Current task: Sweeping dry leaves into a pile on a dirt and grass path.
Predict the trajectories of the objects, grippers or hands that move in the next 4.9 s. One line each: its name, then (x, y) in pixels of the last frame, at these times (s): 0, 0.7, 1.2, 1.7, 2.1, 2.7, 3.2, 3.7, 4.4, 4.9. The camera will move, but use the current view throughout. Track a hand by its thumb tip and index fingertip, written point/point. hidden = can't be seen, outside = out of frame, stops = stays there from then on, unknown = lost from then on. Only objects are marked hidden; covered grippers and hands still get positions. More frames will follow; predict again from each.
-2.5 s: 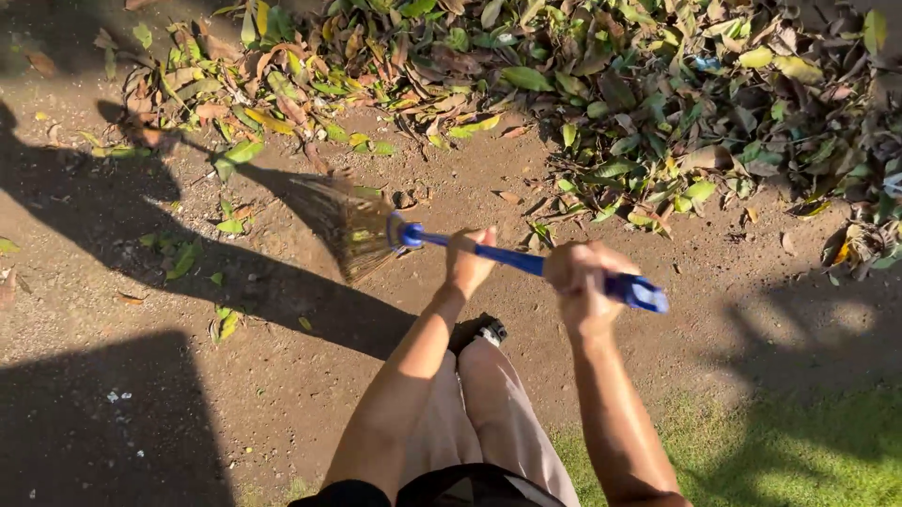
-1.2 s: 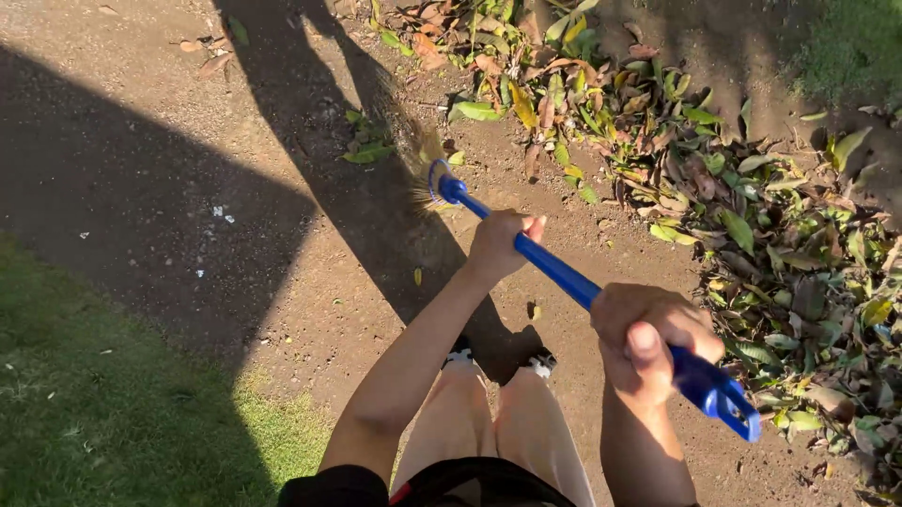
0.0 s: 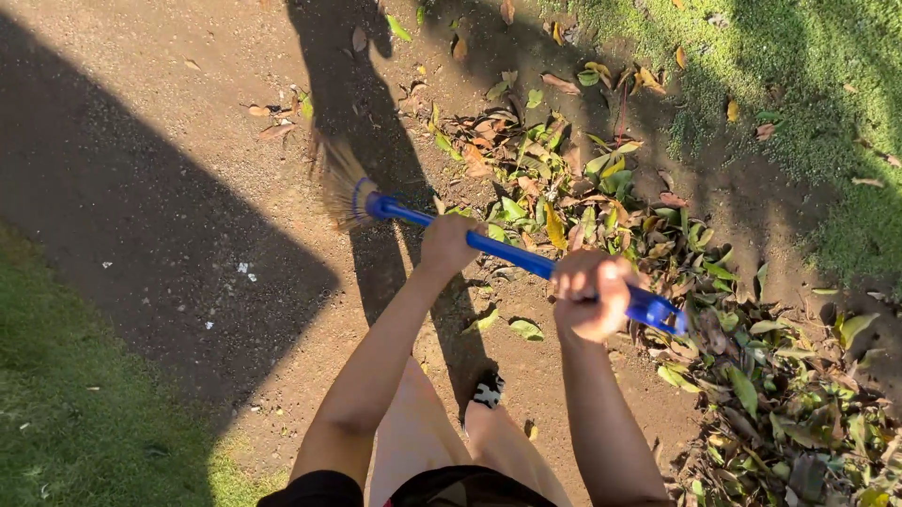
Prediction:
blue-handled broom: (472, 239) (458, 182) (382, 101) (230, 14) outside outside outside outside outside outside
left hand: (486, 230)/(476, 243) (512, 186)/(491, 202) (425, 122)/(413, 137) (272, 39)/(257, 33) (357, 15)/(347, 42) outside outside outside outside outside
right hand: (603, 271)/(596, 294) (524, 224)/(539, 248) (441, 36)/(453, 77) outside outside outside outside outside outside outside

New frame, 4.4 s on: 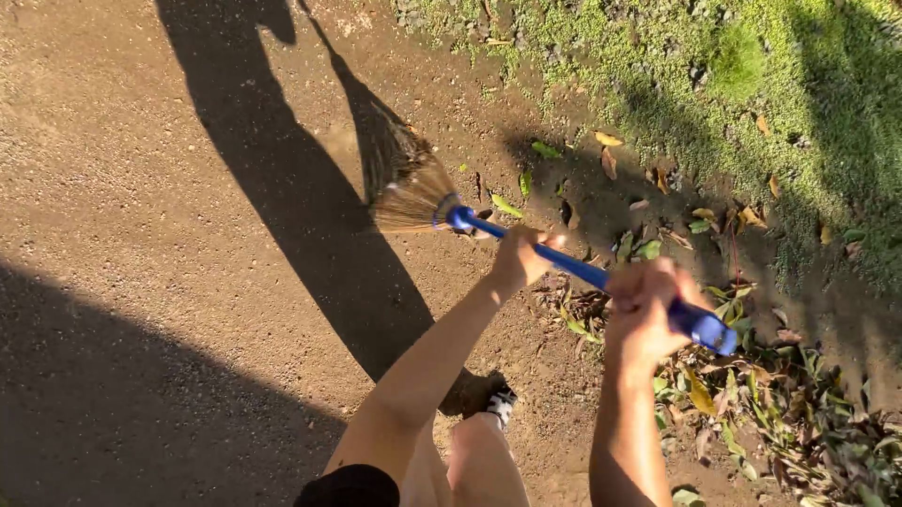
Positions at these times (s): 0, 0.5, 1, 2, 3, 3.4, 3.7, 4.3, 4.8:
blue-handled broom: (540, 251) (713, 270) (739, 253) (714, 150) outside outside outside (774, 129) outside
left hand: (558, 236)/(546, 256) (725, 264)/(690, 282) (732, 266)/(701, 274) (722, 184)/(702, 192) outside (693, 44)/(664, 46) (818, 59)/(777, 59) (741, 168)/(716, 165) outside/(898, 283)
right hand: (659, 272)/(644, 300) outside outside/(901, 327) outside/(860, 189) outside outside outside outside/(875, 159) outside

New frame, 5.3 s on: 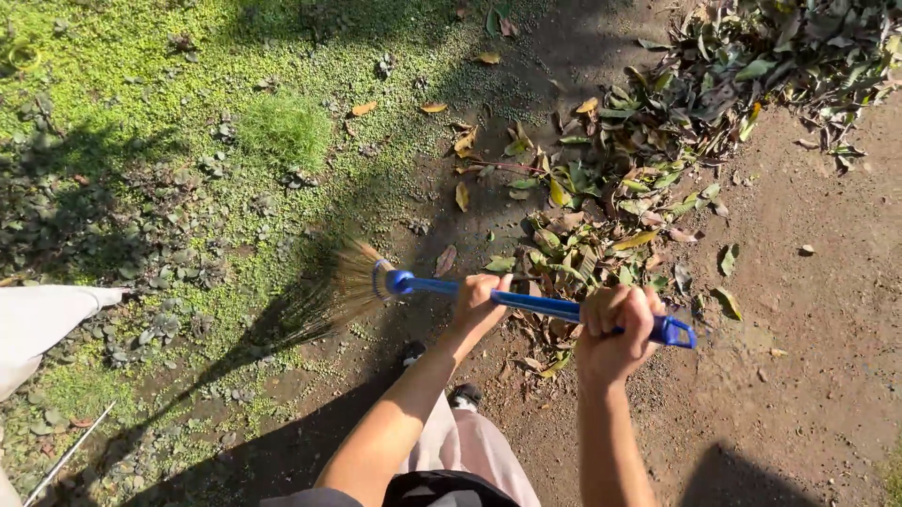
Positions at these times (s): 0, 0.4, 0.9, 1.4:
blue-handled broom: (499, 297) (601, 229) (600, 207) (711, 136)
left hand: (504, 270)/(493, 291) (628, 213)/(602, 232) (598, 207)/(584, 225) (717, 137)/(688, 157)
right hand: (636, 290)/(628, 317) (721, 338)/(714, 358) (752, 206)/(742, 232) outside

